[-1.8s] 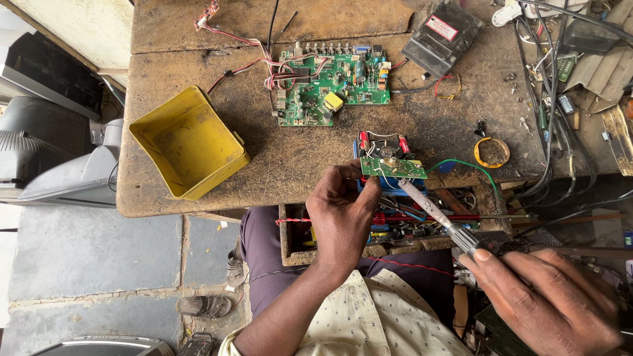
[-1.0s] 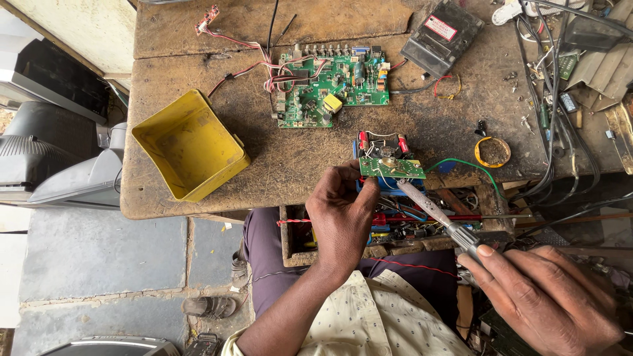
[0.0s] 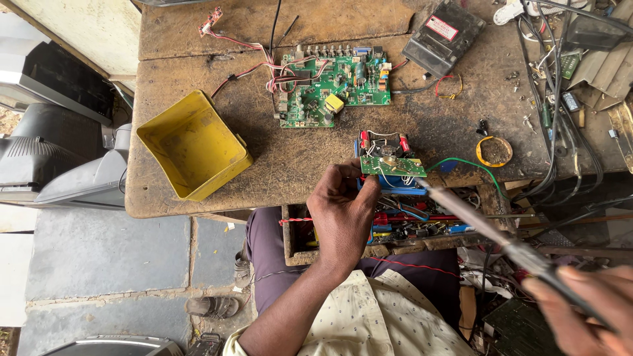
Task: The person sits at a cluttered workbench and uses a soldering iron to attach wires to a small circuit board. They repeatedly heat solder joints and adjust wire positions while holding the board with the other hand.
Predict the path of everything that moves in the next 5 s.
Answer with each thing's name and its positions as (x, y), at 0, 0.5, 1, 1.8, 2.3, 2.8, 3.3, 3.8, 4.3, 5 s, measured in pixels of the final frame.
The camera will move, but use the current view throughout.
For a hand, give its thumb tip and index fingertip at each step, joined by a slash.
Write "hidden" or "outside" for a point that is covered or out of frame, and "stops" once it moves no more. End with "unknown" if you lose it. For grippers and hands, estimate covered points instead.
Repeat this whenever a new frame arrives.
soldering iron: (516, 251) (591, 250) outside hidden hidden hidden hidden hidden (607, 136) (607, 136)
right hand: (518, 283)/(548, 263) (538, 245)/(565, 233) outside (593, 166)/(588, 170) (425, 206)/(442, 183) (427, 198)/(434, 183) (429, 199)/(435, 186) (426, 197)/(432, 186) (425, 204)/(438, 193) (415, 226)/(416, 215)

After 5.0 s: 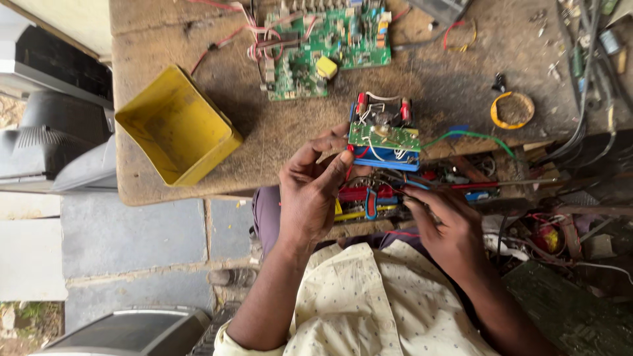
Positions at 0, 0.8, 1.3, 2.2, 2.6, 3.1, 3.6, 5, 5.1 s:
open blue multimeter with small circuit board: (383, 133) (389, 114) (390, 119) (387, 130) (386, 132) (386, 134) (367, 127) stops
green wire: (481, 135) (481, 135) (481, 135) (481, 135) (481, 135) (481, 135) (459, 149) hidden hidden
thin black lead wire: (388, 179) (390, 155) (388, 156) hidden hidden hidden hidden (378, 163) (378, 163)
left hand: (347, 156)/(347, 145) (365, 131)/(356, 106) (368, 144)/(354, 119) (368, 170)/(357, 148) (376, 178)/(362, 151) (372, 179)/(361, 154) (356, 169)/(336, 152) (350, 154)/(329, 139) (350, 154)/(329, 138)
right hand: (411, 201)/(411, 188) (420, 150)/(435, 130) (410, 148)/(421, 152) (409, 164)/(418, 166) (411, 164)/(417, 160) (417, 164)/(421, 162) (414, 184)/(417, 183) unknown

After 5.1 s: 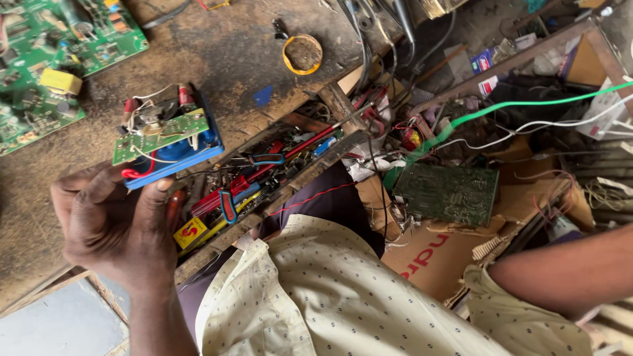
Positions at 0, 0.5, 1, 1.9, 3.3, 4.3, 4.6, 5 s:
open blue multimeter with small circuit board: (166, 137) (182, 124) (172, 123) (164, 116) (177, 112) (172, 103) stops
thin black lead wire: (210, 172) (218, 171) (227, 170) (222, 158) (218, 175) (219, 164) stops
left hand: (168, 178)/(127, 173) (188, 168)/(149, 156) (177, 168)/(139, 153) (170, 163)/(133, 148) (181, 154)/(132, 141) (172, 163)/(192, 112) (165, 167)/(191, 114) (170, 152)/(190, 113)

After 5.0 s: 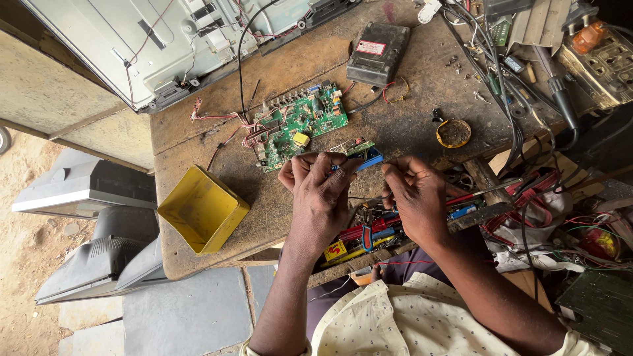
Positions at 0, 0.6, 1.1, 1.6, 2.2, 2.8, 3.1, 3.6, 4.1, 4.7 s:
open blue multimeter with small circuit board: (354, 157) (354, 158) (355, 158) (357, 159) (356, 163) (355, 163) (355, 163) (356, 164) (359, 168) (348, 175)
thin black lead wire: (368, 199) (367, 199) (366, 199) (366, 201) (365, 203) (361, 205) (362, 205) (363, 205) (370, 209) (394, 225)
left hand: (345, 183)/(363, 161) (348, 177)/(362, 159) (350, 175)/(363, 158) (346, 180)/(364, 158) (354, 208)/(363, 169) (353, 209)/(360, 172) (351, 210)/(359, 172) (352, 212)/(360, 173) (354, 211)/(365, 179) (356, 229)/(360, 206)
right hand: (385, 171)/(383, 172) (385, 169)/(385, 173) (384, 168)/(380, 170) (384, 168)/(377, 172) (389, 180)/(384, 177) (386, 181)/(378, 184) (387, 181)/(379, 184) (388, 187)/(379, 184) (386, 194)/(382, 190) (399, 231)/(398, 220)

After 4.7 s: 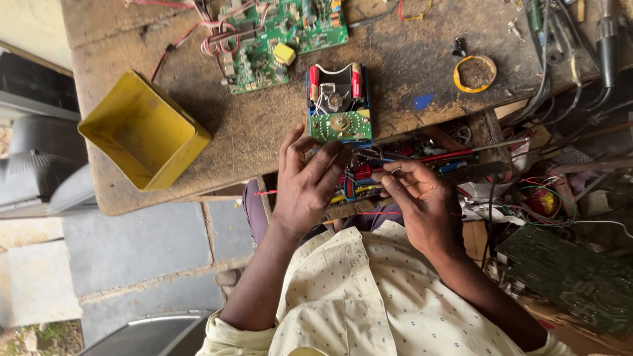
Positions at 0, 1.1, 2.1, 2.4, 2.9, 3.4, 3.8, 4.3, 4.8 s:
thin black lead wire: (381, 171) (374, 185) (369, 166) (374, 171) (371, 162) (373, 166) (374, 163) (371, 166) (380, 154)
left hand: (341, 174)/(349, 148) (359, 204)/(368, 187) (362, 195)/(370, 173) (363, 197)/(371, 175) (366, 195)/(370, 171) (364, 196)/(370, 171) (365, 194)/(367, 175) (366, 188)/(363, 165) (349, 175)/(350, 147)
right hand: (386, 179)/(385, 166) (384, 189)/(383, 176) (395, 184)/(402, 168) (388, 180)/(387, 175) (414, 178)/(412, 176) (391, 178)/(391, 174) (418, 170)/(417, 181) (380, 179)/(378, 165) (398, 162)/(394, 151)

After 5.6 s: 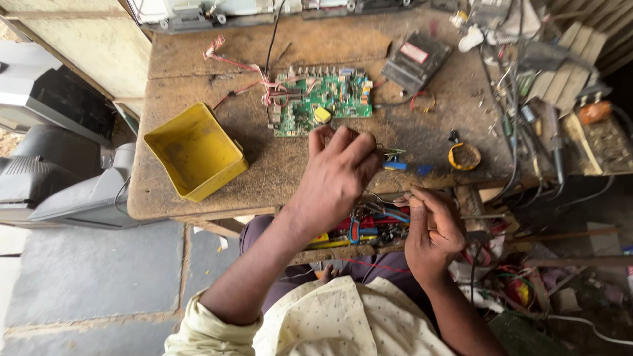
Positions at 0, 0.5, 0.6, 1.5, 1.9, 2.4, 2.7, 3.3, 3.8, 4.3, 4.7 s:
open blue multimeter with small circuit board: (378, 158) (383, 146) (383, 146) (384, 144) (384, 143) (384, 144) (384, 144) (385, 145) (386, 143) (387, 145) (390, 146)
thin black lead wire: (388, 201) (390, 176) (390, 176) (389, 171) (389, 170) (389, 168) (389, 167) (388, 165) (392, 161) (392, 166) hidden
left hand: (371, 177)/(377, 161) (378, 137)/(382, 124) (379, 137)/(383, 125) (377, 136)/(380, 120) (379, 136)/(379, 122) (379, 138)/(380, 121) (379, 140)/(380, 123) (381, 144)/(383, 125) (377, 142)/(379, 129) (380, 148)/(392, 129) (382, 155)/(395, 138)
right hand: (415, 201)/(414, 190) (410, 170)/(410, 161) (409, 165)/(409, 159) (403, 158)/(404, 154) (405, 157)/(403, 152) (409, 153)/(405, 148) (407, 148)/(402, 144) (405, 151)/(407, 146) (403, 147)/(409, 141) (402, 148)/(408, 145) (404, 150)/(404, 147)

